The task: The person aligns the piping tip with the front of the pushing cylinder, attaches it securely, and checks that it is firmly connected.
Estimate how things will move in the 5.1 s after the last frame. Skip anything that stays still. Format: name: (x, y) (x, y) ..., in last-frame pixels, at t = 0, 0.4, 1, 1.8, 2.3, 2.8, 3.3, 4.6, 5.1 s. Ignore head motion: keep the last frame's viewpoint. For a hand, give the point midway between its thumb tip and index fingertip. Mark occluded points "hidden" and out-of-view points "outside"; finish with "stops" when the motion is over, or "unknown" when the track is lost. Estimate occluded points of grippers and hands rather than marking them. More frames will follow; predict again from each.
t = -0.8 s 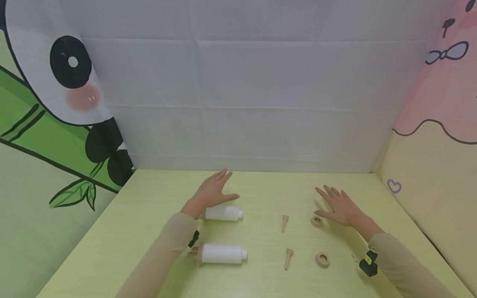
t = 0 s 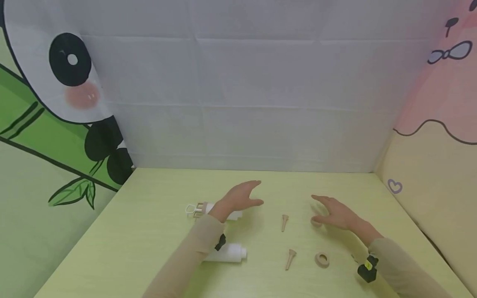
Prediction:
left hand: (255, 191) (260, 195) (269, 204) (278, 210) stops
right hand: (305, 206) (300, 210) (300, 211) (304, 211) (305, 212) (304, 214) (305, 218) (303, 218) (300, 216)

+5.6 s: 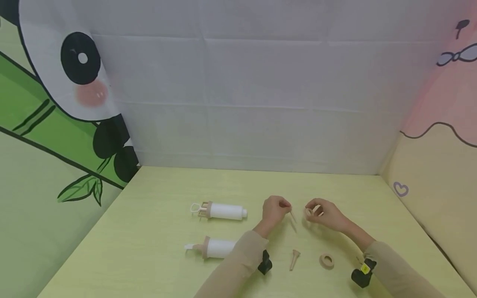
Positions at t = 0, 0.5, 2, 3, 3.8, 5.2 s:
beige piping tip: (293, 216) (291, 207) (278, 197) (279, 195) (273, 190) (271, 193)
beige coupler ring: (308, 214) (304, 209) (282, 203) (276, 196) (269, 190) (267, 191)
left hand: (284, 207) (280, 197) (266, 188) (265, 192) (259, 188) (257, 192)
right hand: (298, 213) (294, 207) (274, 203) (269, 196) (261, 189) (259, 191)

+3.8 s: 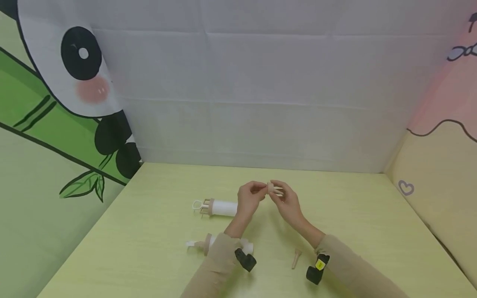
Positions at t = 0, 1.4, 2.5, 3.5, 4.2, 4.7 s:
beige piping tip: (275, 189) (273, 191) (276, 193) (281, 195) stops
left hand: (261, 186) (258, 190) (260, 192) (249, 189) (217, 182) (206, 193)
right hand: (263, 187) (261, 189) (263, 191) (266, 193) stops

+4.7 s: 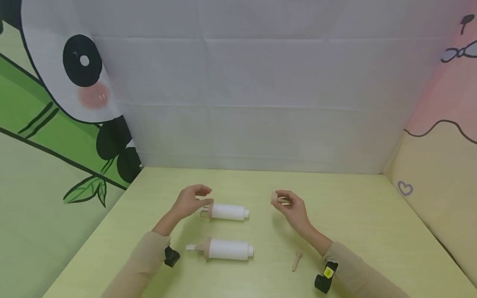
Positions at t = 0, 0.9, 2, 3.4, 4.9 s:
white piping cylinder with plunger: (225, 212) (225, 212) (227, 212) (241, 197) (253, 197)
left hand: (207, 196) (209, 207) (212, 211) (225, 199) (235, 199)

